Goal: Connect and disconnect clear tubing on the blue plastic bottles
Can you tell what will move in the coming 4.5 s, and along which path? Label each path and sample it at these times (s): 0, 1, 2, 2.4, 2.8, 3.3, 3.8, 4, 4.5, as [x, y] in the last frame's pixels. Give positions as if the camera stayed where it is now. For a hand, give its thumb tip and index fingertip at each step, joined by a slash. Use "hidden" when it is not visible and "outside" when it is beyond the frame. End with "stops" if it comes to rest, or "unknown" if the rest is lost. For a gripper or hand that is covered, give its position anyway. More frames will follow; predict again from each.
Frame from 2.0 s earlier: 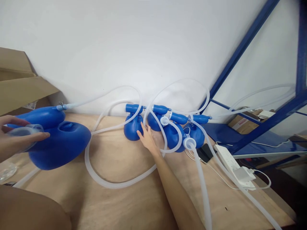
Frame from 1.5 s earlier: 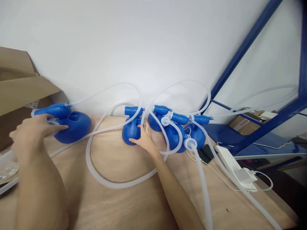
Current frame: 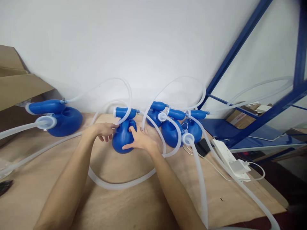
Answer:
blue plastic bottle with handle: [124, 137] [129, 146] [131, 148] stops
blue funnel attachment with hook handle: [125, 113] [130, 119] [129, 121] [129, 122] [128, 123] [128, 123] [131, 121] stops
clear cap with retaining ring: [115, 112] hidden hidden hidden hidden [116, 124] [113, 132] [114, 134] [113, 135]
left hand: [120, 133]/[119, 130] [123, 113]/[123, 117] [120, 117]/[121, 121] [120, 116]/[121, 121] [122, 117]/[119, 122] [120, 117]/[121, 121] [114, 124]/[114, 122] [124, 129]/[124, 128] [125, 135]/[121, 134]
right hand: [121, 149]/[128, 130] [126, 127]/[131, 111] [124, 126]/[133, 115] [124, 126]/[131, 115] [124, 127]/[130, 115] [125, 127]/[129, 116] [127, 125]/[134, 114] stops

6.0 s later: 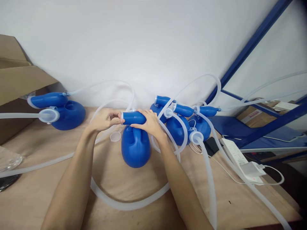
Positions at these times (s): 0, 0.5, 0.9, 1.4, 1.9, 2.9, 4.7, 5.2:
blue plastic bottle with handle: [136, 148] [136, 148] [136, 148] [135, 150] [137, 149] [137, 150] [145, 145] [143, 140]
blue funnel attachment with hook handle: [134, 118] [134, 119] [135, 119] [134, 119] [135, 119] [136, 120] [121, 136] [123, 148]
long clear corrugated tube: [127, 206] [127, 206] [127, 215] [127, 211] [127, 219] [129, 216] [142, 223] [142, 223]
right hand: [131, 123]/[136, 110] [138, 125]/[141, 106] [147, 119]/[146, 116] [147, 118]/[145, 113] [148, 117]/[144, 112] [141, 124]/[142, 113] [142, 134]/[140, 121] [136, 127]/[137, 114]

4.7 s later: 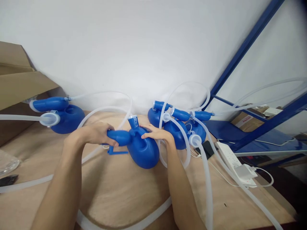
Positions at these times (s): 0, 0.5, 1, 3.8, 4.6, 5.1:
blue funnel attachment with hook handle: [120, 139] [121, 151] stops
long clear corrugated tube: [141, 223] [141, 223] [141, 223] [130, 206] [122, 209] [122, 209]
left hand: [119, 143]/[113, 138] [119, 157]/[122, 150] [130, 130]/[129, 128] [127, 110]/[126, 109] [134, 118]/[124, 121] [133, 118]/[125, 121]
right hand: [140, 137]/[138, 125] [134, 130]/[136, 118] [137, 131]/[136, 124] unknown

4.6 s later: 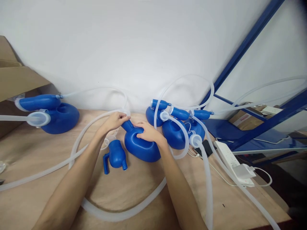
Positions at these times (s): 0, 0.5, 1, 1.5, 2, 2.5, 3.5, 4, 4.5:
clear tube connector cap with ring: [127, 115] [127, 115] [124, 118] [123, 119] [123, 119] [122, 121] [119, 124] [117, 126] [117, 128]
left hand: [131, 117]/[120, 121] [129, 117]/[122, 121] [126, 114]/[123, 117] [127, 116]/[122, 121] [130, 120]/[120, 124] [131, 120]/[118, 123] [124, 123]/[117, 128] [123, 124]/[117, 128] [116, 132]/[112, 131]
right hand: [137, 135]/[131, 123] [136, 137]/[130, 125] [134, 134]/[131, 124] [135, 136]/[131, 125] [135, 138]/[129, 127] [135, 138]/[129, 127] [134, 140]/[128, 128] [134, 142]/[127, 129] [134, 143]/[125, 131]

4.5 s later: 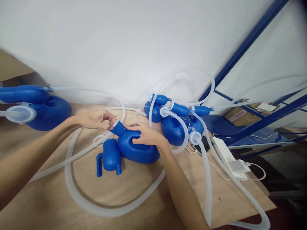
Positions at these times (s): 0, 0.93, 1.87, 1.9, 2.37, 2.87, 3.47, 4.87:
blue plastic bottle with handle: [138, 146] [137, 146] [138, 150] [138, 150] [138, 152] stops
clear tube connector cap with ring: [115, 125] [113, 125] hidden hidden hidden [109, 137] [107, 138] [102, 131]
left hand: [113, 130]/[109, 129] [107, 131]/[108, 128] unknown
right hand: [133, 141]/[124, 128] [131, 141]/[123, 128] [133, 144]/[121, 134] [133, 144]/[121, 134] [133, 146]/[120, 138] stops

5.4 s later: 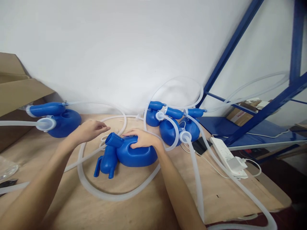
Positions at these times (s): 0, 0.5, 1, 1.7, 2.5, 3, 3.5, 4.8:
blue bottle with long funnel and tubing: [60, 120] [60, 120] [60, 120] [60, 120] [60, 120] [60, 120] [60, 120] [37, 91]
blue plastic bottle with handle: [136, 151] [136, 150] [109, 117] [84, 91] [90, 101] [96, 116] [108, 122] [110, 123]
left hand: [112, 129]/[107, 133] [117, 143]/[119, 135] [70, 106]/[70, 102] [42, 95]/[36, 89] [57, 97]/[51, 91] [81, 107]/[72, 99] [97, 117]/[92, 113] [56, 100]/[35, 88]
right hand: [131, 147]/[120, 137] [143, 124]/[141, 113] unknown

